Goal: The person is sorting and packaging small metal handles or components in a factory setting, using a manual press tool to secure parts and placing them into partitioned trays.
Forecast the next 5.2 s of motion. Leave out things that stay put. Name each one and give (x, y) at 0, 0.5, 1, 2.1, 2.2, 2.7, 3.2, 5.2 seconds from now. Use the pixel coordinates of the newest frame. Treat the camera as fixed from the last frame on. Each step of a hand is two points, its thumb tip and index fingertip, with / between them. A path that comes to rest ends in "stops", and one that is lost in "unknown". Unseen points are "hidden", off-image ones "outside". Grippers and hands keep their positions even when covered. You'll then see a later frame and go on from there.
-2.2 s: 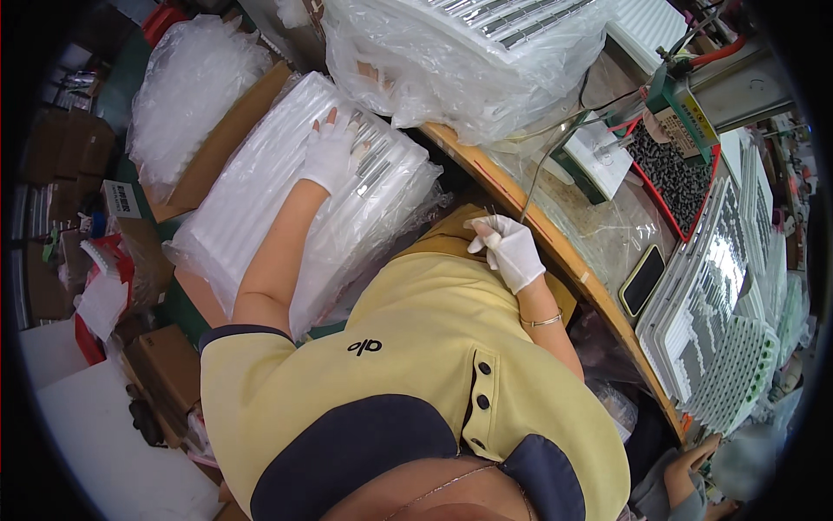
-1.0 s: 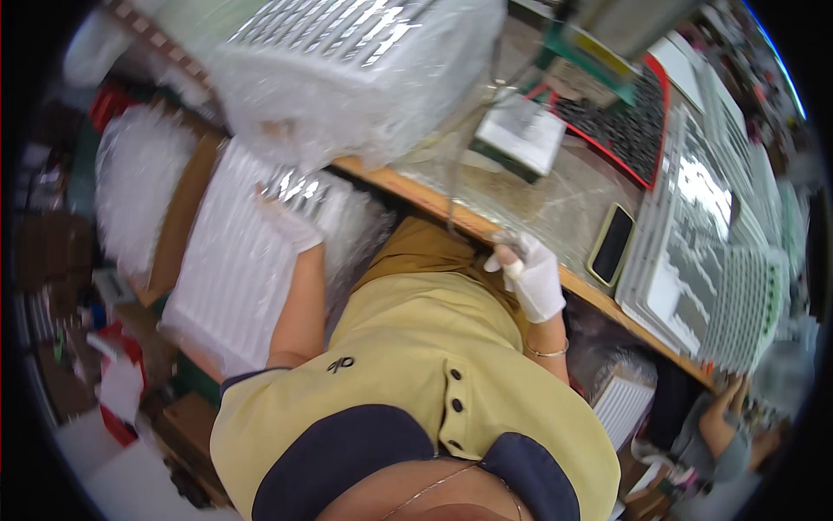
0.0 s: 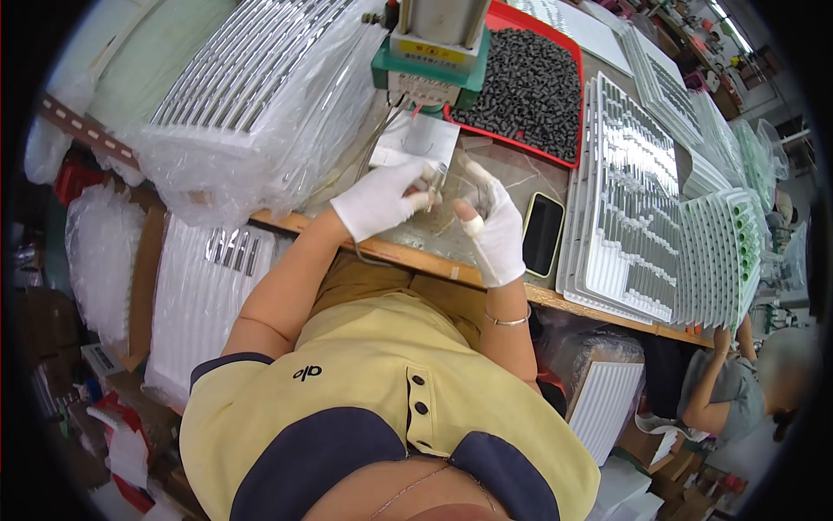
curved metal tweezers: (476, 199) (400, 240) (417, 248) (486, 220) (492, 213) (529, 140) (519, 133) (637, 275)
assembled silver tube: (433, 182) (368, 262) (259, 252) hidden hidden hidden hidden hidden
hollow silver sleeve: hidden hidden hidden hidden hidden (258, 118) (412, 190) (450, 208)
left hand: (430, 198)/(430, 186) (366, 270)/(359, 254) (272, 267)/(257, 262) (229, 193)/(207, 171) (240, 149)/(229, 132) (253, 128)/(244, 119) (410, 200)/(409, 185) (453, 220)/(455, 199)
right hand: (453, 201)/(463, 173) (380, 251)/(389, 238) (400, 249)/(405, 231) (481, 229)/(481, 209) (492, 218)/(493, 209) (529, 141)/(531, 141) (523, 137)/(528, 139) (626, 278)/(635, 286)

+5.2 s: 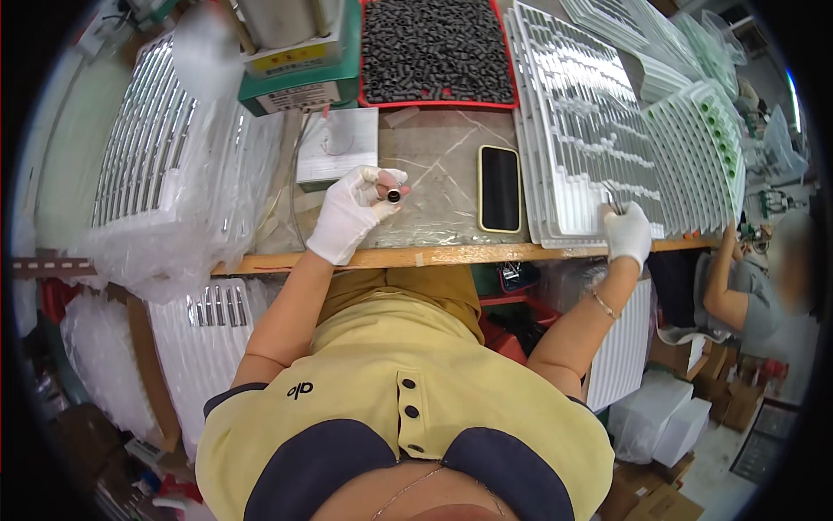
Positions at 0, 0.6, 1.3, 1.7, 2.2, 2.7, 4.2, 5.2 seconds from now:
curved metal tweezers: (614, 201) (476, 149) (433, 183) (387, 208) (384, 215) (421, 203) (439, 184) (459, 163)
hollow silver sleeve: (391, 197) (406, 201) (334, 202) (365, 245) (334, 227) (340, 226) (364, 227) (374, 234)
silver tube with white tip: hidden (442, 144) (418, 185) (374, 203) (304, 222) (307, 217) (327, 193) (337, 198)
small black cylindrical insert: hidden hidden (372, 220) (373, 223) (375, 227) (393, 228) hidden hidden
left hand: (398, 207)/(392, 186) (404, 215)/(396, 191) (332, 210)/(328, 198) (356, 251)/(360, 236) (333, 242)/(323, 230) (338, 239)/(330, 225) (372, 243)/(356, 227) (389, 255)/(375, 234)
right hand: (604, 206)/(616, 212) (447, 148)/(445, 155) (415, 181)/(427, 192) (371, 207)/(382, 205) (391, 216)/(403, 210) (422, 207)/(430, 202) (402, 191)/(402, 179) (420, 164)/(406, 163)

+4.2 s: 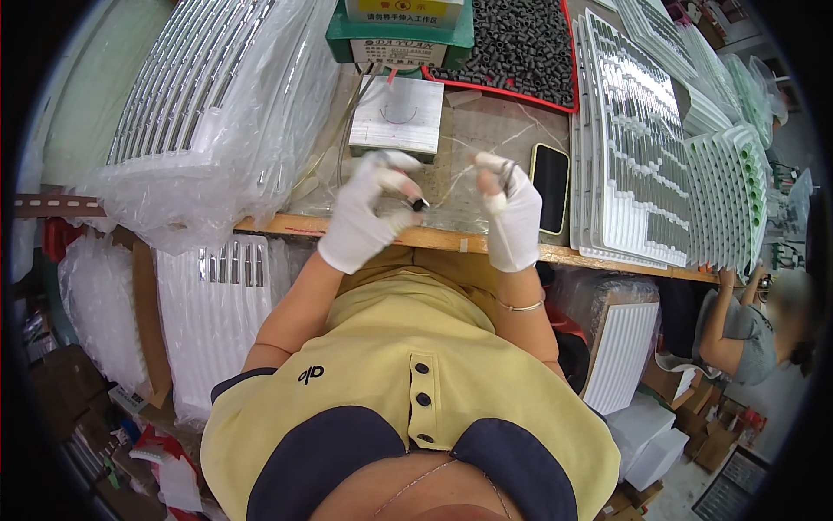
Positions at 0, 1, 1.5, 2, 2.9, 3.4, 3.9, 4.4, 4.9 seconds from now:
curved metal tweezers: (505, 175) (530, 158) (509, 147) (449, 182) (474, 205) (504, 186) (514, 179) (539, 161) (542, 96)
hollow silver sleeve: (416, 203) (425, 213) (438, 227) (436, 240) (422, 209) (397, 108) stops
silver tube with white tip: (384, 162) (393, 169) (414, 179) (416, 189) (436, 195) (396, 89) stops
left hand: (426, 222)/(415, 203) (441, 237)/(432, 213) (445, 244)/(436, 219) (439, 249)/(431, 232) (428, 223)/(422, 204) (397, 112)/(386, 97) (371, 128)/(359, 98) (186, 133)/(173, 123) (184, 141)/(173, 132)
right hand: (467, 174)/(466, 162) (492, 151)/(475, 147) (480, 141)/(468, 136) (424, 194)/(418, 180) (445, 200)/(449, 182) (477, 183)/(487, 158) (497, 176)/(506, 160) (536, 160)/(536, 156) (547, 99)/(548, 98)

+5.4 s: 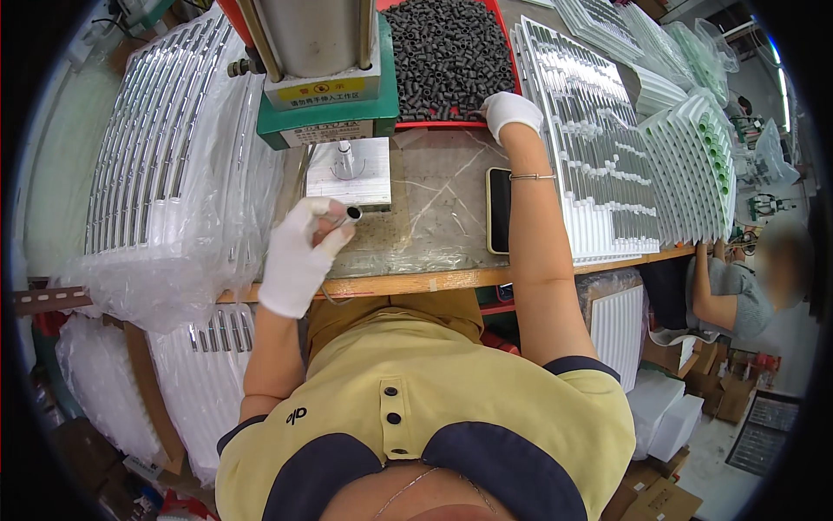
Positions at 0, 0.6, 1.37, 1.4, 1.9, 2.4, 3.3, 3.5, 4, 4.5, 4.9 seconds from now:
curved metal tweezers: (479, 112) (462, 202) (617, 215) (615, 217) (599, 214) (497, 204) (456, 228) (507, 214) (496, 214) (426, 247) (374, 157)
hollow silver sleeve: (346, 218) (420, 210) (431, 225) (429, 220) (408, 221) (411, 239) (394, 233) (399, 233) (403, 249) (389, 236) (359, 160)
silver tube with white tip: hidden hidden hidden hidden (593, 205) (463, 186) (426, 210) (474, 190) (460, 190) (403, 231) (367, 144)
left hand: (348, 230)/(338, 212) (422, 222)/(415, 207) (427, 230)/(427, 214) (427, 228)/(427, 211) (409, 238)/(407, 220) (423, 253)/(420, 233) (394, 243)/(386, 224) (409, 253)/(403, 232) (407, 255)/(400, 236) (396, 249)/(387, 229) (341, 163)/(327, 140)
right hand: (498, 119)/(492, 114) (482, 204)/(476, 196) (613, 222)/(619, 227) (612, 223)/(621, 228) (591, 206)/(598, 206) (460, 188)/(463, 192) (424, 214)/(440, 193) (460, 198)/(465, 186) (461, 197)/(464, 185) (402, 241)/(406, 224) (370, 166)/(374, 150)

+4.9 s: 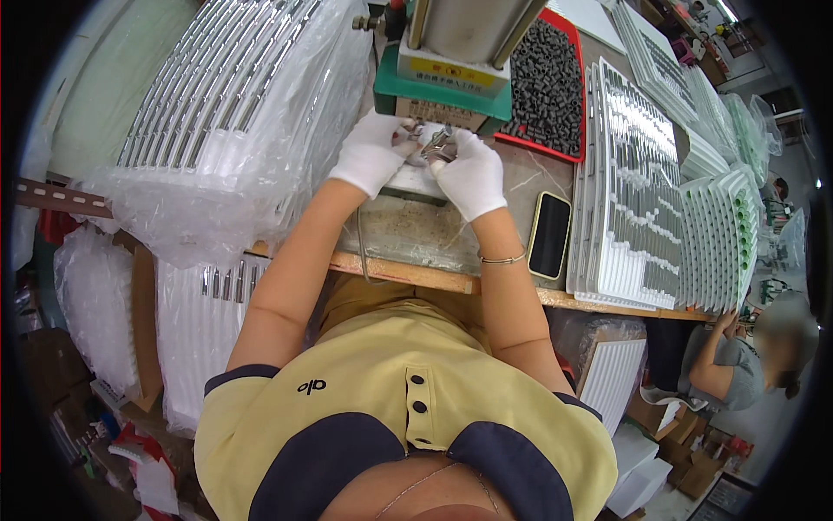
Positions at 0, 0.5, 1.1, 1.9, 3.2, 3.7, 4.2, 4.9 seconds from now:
curved metal tweezers: (444, 151) (462, 184) (531, 202) (582, 184) (517, 222) (540, 254) (652, 272) (652, 272)
hollow silver sleeve: (409, 137) (402, 213) (427, 237) (180, 194) (448, 221) (486, 245) (450, 215) (440, 226)
silver tube with white tip: (411, 126) (412, 185) (441, 206) (142, 176) (467, 223) (505, 252) (462, 216) (445, 227)
silver tube with white tip: (441, 137) (424, 134) stops
hollow silver sleeve: hidden hidden hidden hidden (479, 216) (513, 242) (479, 219) (474, 225)
small black cylindrical insert: hidden hidden hidden hidden (504, 217) (533, 248) hidden hidden
left hand: (411, 147)/(402, 122) (404, 213)/(410, 199) (432, 237)/(439, 228) (178, 181)/(177, 148) (469, 224)/(469, 210) (501, 249)/(500, 235) (484, 226)/(478, 218) (469, 233)/(464, 216)
right hand: (438, 159)/(446, 145) (440, 197)/(453, 161) (529, 211)/(505, 182) (589, 179)/(563, 173) (544, 231)/(535, 222) (560, 265)/(560, 266) (648, 273)/(653, 281) (642, 261)/(646, 266)

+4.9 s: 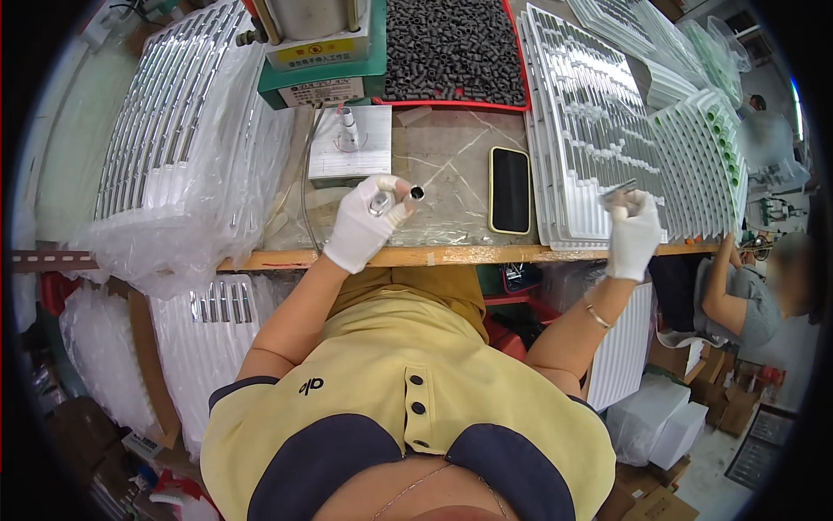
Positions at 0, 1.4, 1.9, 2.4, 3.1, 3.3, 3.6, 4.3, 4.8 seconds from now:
curved metal tweezers: (627, 202) (413, 212) (399, 139) (356, 132) (392, 181) (465, 171) (504, 129) (471, 95) (469, 181)
hollow silver sleeve: (380, 203) (337, 214) (318, 191) (301, 168) hidden hidden hidden hidden hidden
silver tube with white tip: (379, 201) (335, 211) (317, 182) (300, 153) hidden hidden hidden hidden hidden
hollow silver sleeve: (351, 137) (351, 137) (348, 133) (323, 185) hidden hidden hidden hidden hidden
silver tube with white tip: (348, 119) (348, 119) (350, 119) (310, 154) hidden hidden hidden hidden hidden
hollow silver sleeve: (415, 194) (371, 201) (370, 141) (354, 130) stops
silver tube with white tip: (618, 190) (376, 184) (384, 125) (358, 116) (348, 120) stops
hollow silver sleeve: hidden hidden hidden hidden hidden hidden hidden (197, 225) (430, 187)
left hand: (413, 203)/(405, 188) (375, 209)/(367, 191) (357, 142)/(340, 123) (322, 167)/(333, 180) (368, 220)/(359, 203) (251, 222)/(239, 201) (134, 206)/(123, 207) (211, 231)/(206, 199) (420, 208)/(417, 188)
right hand: (613, 192)/(619, 197) (382, 193)/(399, 175) (384, 145)/(388, 128) (355, 140)/(371, 134) (379, 197)/(377, 178) (454, 179)/(462, 161) (507, 132)/(508, 128) (490, 101)/(487, 100) (489, 187)/(486, 181)

